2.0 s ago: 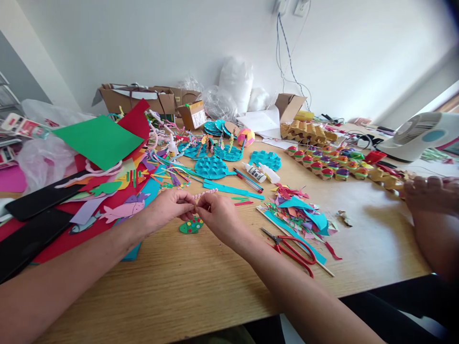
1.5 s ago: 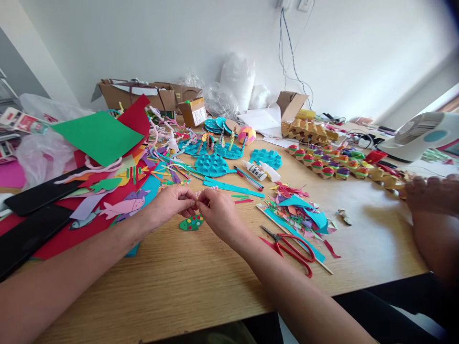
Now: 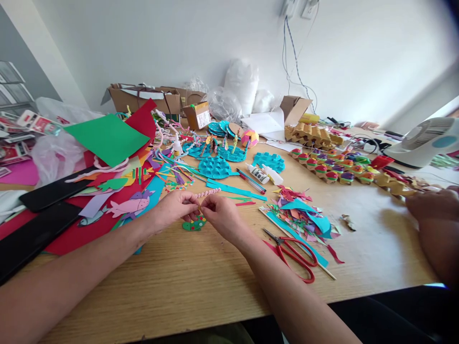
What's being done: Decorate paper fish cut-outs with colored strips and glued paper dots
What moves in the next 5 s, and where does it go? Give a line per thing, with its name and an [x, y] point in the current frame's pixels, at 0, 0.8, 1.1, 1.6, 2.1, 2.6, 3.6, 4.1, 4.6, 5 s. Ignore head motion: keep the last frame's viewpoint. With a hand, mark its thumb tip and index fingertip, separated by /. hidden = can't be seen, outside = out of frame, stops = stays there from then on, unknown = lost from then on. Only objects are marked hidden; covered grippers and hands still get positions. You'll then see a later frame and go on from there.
left hand: [204, 208]/[201, 212] [180, 225]/[189, 229] [178, 228]/[190, 230] [178, 227]/[188, 230] [177, 226]/[186, 231] [179, 227]/[188, 231] [179, 227]/[189, 231] [178, 226]/[190, 229] [180, 227]/[196, 229] [176, 227]/[196, 228]
right hand: [204, 209]/[200, 213] [203, 225]/[199, 229] [203, 223]/[198, 227] stops

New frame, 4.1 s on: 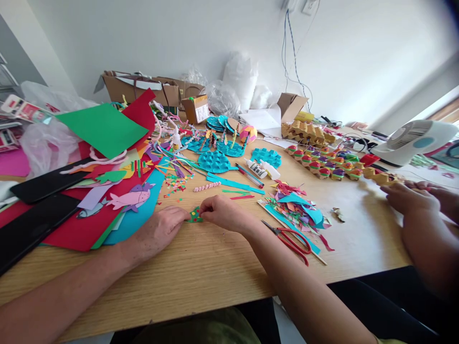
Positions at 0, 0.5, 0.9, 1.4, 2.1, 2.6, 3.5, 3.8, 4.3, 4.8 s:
left hand: [181, 218]/[192, 221] [183, 219]/[198, 221] [179, 218]/[198, 220] [184, 218]/[199, 220] [186, 218]/[200, 219] [179, 218]/[199, 218] [176, 208]/[186, 210] [186, 212]/[189, 212] [176, 206]/[183, 205] [175, 205]/[182, 205]
right hand: [206, 216]/[199, 219] [205, 216]/[198, 219] [205, 215]/[198, 218] [205, 214]/[198, 218] [205, 213]/[199, 216] [204, 214]/[199, 218] [250, 217]/[245, 223] [273, 244]/[270, 249] [265, 257]/[262, 263] [244, 266]/[241, 272]

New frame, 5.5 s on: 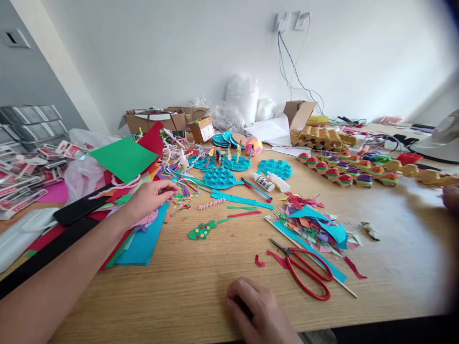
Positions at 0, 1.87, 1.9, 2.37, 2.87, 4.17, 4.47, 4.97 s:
left hand: [176, 193]/[179, 192] [186, 197]/[189, 200] [186, 197]/[189, 200] [187, 196]/[189, 199] [189, 193]/[186, 195] [187, 187]/[189, 189] [192, 191]/[196, 193] [192, 198]/[197, 199]
right hand: [233, 298]/[231, 307] [233, 298]/[232, 307] [233, 298]/[232, 307] [233, 298]/[232, 307] [239, 295]/[234, 303] [190, 187]/[189, 190] [195, 191]/[195, 192] [196, 198]/[196, 196]

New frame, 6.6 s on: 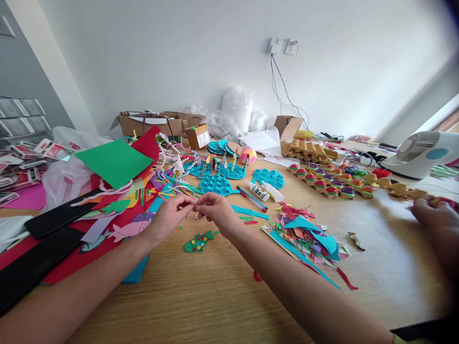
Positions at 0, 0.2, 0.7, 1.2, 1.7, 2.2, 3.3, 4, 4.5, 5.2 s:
left hand: [195, 205]/[197, 208] [196, 206]/[198, 208] [198, 211]/[197, 215] [199, 216]/[198, 220] [183, 239]/[188, 245] [180, 245]/[186, 251] [179, 246]/[188, 251] [179, 247]/[188, 252] [179, 247]/[189, 251] [189, 234]/[200, 242]
right hand: [193, 208]/[198, 206] [193, 208]/[198, 205] [204, 211]/[202, 214] [202, 217]/[200, 221] [207, 232]/[204, 237] [206, 240]/[202, 241] [205, 238]/[201, 238] [205, 239]/[199, 241] [207, 232]/[203, 237] [246, 280]/[248, 291]

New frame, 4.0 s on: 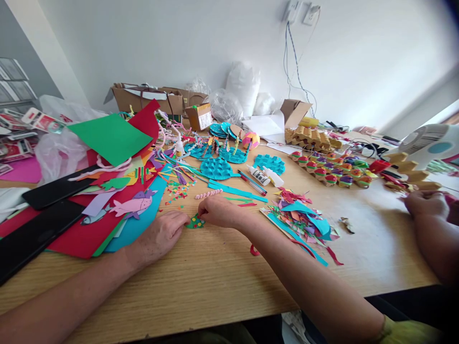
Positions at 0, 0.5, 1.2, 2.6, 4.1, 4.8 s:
thin wooden stick: hidden hidden hidden [296, 223] [255, 171] [218, 184]
left hand: [180, 224]/[189, 228] [181, 224]/[190, 227] [191, 212]/[201, 220] [193, 181]/[193, 177] [212, 205]/[212, 206] [180, 223]/[190, 231]
right hand: [206, 217]/[200, 219] [208, 211]/[204, 216] [245, 253]/[245, 263] [286, 226]/[283, 231] [240, 182]/[236, 184] [208, 203]/[208, 208]

